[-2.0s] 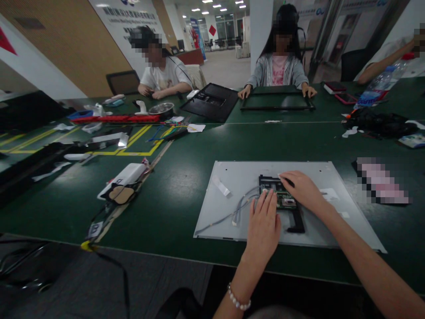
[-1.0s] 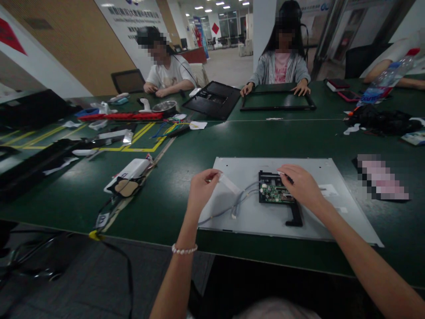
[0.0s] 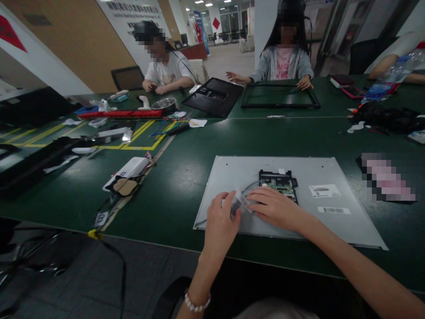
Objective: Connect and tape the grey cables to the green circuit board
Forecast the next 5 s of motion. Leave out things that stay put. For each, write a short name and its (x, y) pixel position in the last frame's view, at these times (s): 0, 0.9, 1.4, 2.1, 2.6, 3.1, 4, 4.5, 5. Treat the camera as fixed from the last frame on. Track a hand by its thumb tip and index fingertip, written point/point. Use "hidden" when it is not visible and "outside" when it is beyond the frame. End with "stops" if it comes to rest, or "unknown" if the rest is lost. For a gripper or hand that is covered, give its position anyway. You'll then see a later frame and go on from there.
silver display panel: (286, 199) (286, 199) (286, 199) (286, 199) (286, 199) (286, 199) (284, 201) (279, 201) (248, 194)
long white tape strip: (242, 200) (239, 194) (238, 195) (235, 192) (240, 199) stops
left hand: (183, 208)/(184, 193) (180, 207)/(183, 192) (180, 207)/(188, 198) (185, 204)/(189, 198) (189, 207)/(188, 195) (173, 202)/(171, 192) (167, 207)/(163, 194) (169, 211)/(161, 196) (226, 224)/(225, 204)
right hand: (201, 211)/(195, 209) (199, 209)/(192, 208) (196, 210)/(188, 208) (193, 218)/(188, 212) (204, 209)/(202, 212) (275, 192)/(270, 183) (292, 224)/(293, 206) (273, 231)/(273, 210) (236, 236)/(233, 213)

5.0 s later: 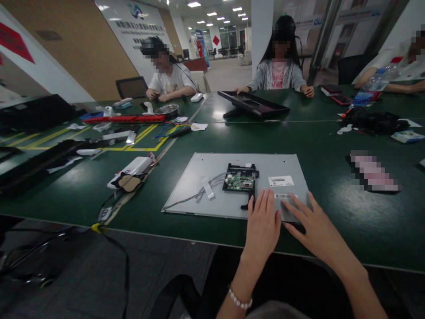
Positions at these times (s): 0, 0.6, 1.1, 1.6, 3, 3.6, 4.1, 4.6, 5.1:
silver display panel: (241, 185) (218, 182) (205, 180) stops
green circuit board in black bracket: (240, 180) (240, 180) (240, 180) (240, 180) (190, 154) (193, 152) (190, 148) stops
long white tape strip: (208, 189) (208, 189) (208, 189) (208, 189) (208, 189) (208, 189) (188, 178) (167, 166) (167, 150)
left hand: (222, 211)/(221, 193) (199, 207)/(196, 192) (183, 204)/(182, 189) (181, 203)/(181, 189) (155, 166)/(153, 160) (152, 154)/(155, 147) (139, 149)/(144, 145) (117, 160)/(116, 157) (115, 153)/(114, 153)
right hand: (232, 224)/(228, 203) (206, 219)/(199, 201) (190, 221)/(186, 199) (193, 201)/(186, 189) stops

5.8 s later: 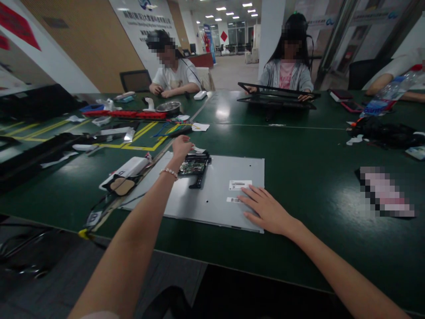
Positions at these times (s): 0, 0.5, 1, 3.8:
silver display panel: (204, 188) (211, 190) (219, 194) (301, 217)
left hand: (142, 148)/(140, 143) (119, 166)/(117, 162) (118, 167)/(117, 168) unknown
right hand: (192, 214)/(184, 199) (202, 216)/(194, 197) (225, 190)/(228, 173) (283, 208)/(280, 200)

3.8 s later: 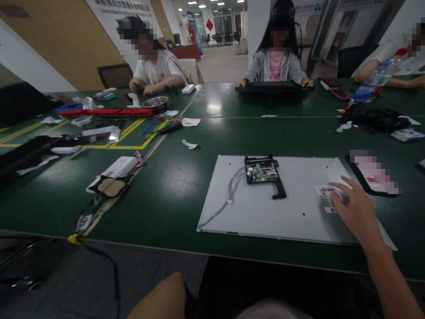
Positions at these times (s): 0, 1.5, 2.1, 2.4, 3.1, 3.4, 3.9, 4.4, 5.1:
green circuit board in black bracket: (262, 171) (268, 175) (272, 179) (274, 182) (274, 180) (273, 180) (275, 182) stops
long white tape strip: (189, 144) (189, 144) (189, 144) (189, 144) (194, 144) (196, 144) (237, 160) (239, 162) (231, 166)
right hand: (275, 193)/(272, 185) (217, 188)/(215, 174) (228, 191)/(225, 162) stops

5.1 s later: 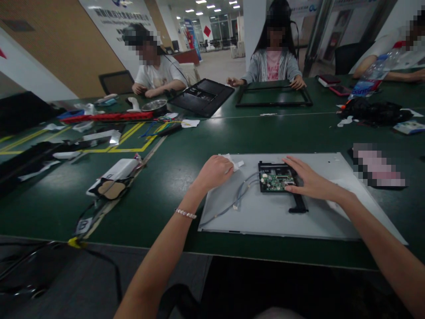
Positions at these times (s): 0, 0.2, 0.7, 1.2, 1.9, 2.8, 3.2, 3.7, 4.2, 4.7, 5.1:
short white tape strip: (240, 164) (239, 165) (243, 162) (262, 159) (290, 162) hidden hidden (280, 162) (281, 162) (281, 162) (288, 162)
left hand: (180, 170)/(178, 174) (181, 169)/(182, 166) (180, 171)/(185, 166) (181, 171)/(186, 166) (192, 169)/(196, 157) (215, 192)/(215, 162) (216, 192)/(214, 161) (216, 193)/(214, 161) (215, 193)/(214, 162) (216, 189)/(213, 160) (177, 157)/(179, 149)
right hand: (231, 187)/(226, 161) (222, 174)/(216, 159) (194, 164)/(185, 164) (203, 161)/(199, 162) (229, 162)/(223, 163) (227, 164)/(222, 165) (227, 165)/(223, 166) (227, 164)/(223, 165) (227, 165)/(222, 166) (226, 166)/(222, 166) (230, 164)/(224, 163)

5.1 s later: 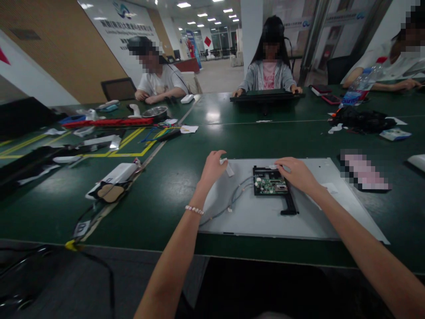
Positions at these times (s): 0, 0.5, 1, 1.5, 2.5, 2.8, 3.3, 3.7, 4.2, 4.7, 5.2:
grey cables: (232, 199) (232, 199) (232, 199) (243, 184) (243, 188) (245, 186) (206, 221) stops
long white tape strip: (228, 168) (235, 168) (240, 194) (238, 192) (241, 193) (242, 192) (240, 192) (238, 191) stops
short white tape strip: (273, 167) (273, 167) (273, 167) (273, 167) (274, 166) (276, 166) (266, 162) (258, 163) stops
left hand: (173, 162)/(175, 155) (175, 162)/(178, 163) (179, 186)/(183, 184) (183, 199)/(187, 195) (188, 201)/(188, 192) (187, 195)/(189, 190) (211, 187)/(207, 169) (208, 181)/(204, 165) (203, 174)/(199, 158) (185, 201)/(178, 184) (184, 201)/(177, 186)
right hand: (223, 169)/(218, 168) (225, 168)/(219, 167) (201, 197)/(191, 193) (195, 209)/(189, 207) (219, 173)/(214, 169) (222, 171)/(218, 171) (214, 165)/(210, 166) (209, 170)/(206, 171) (230, 168)/(225, 167) (278, 203)/(276, 188) (277, 206)/(277, 190)

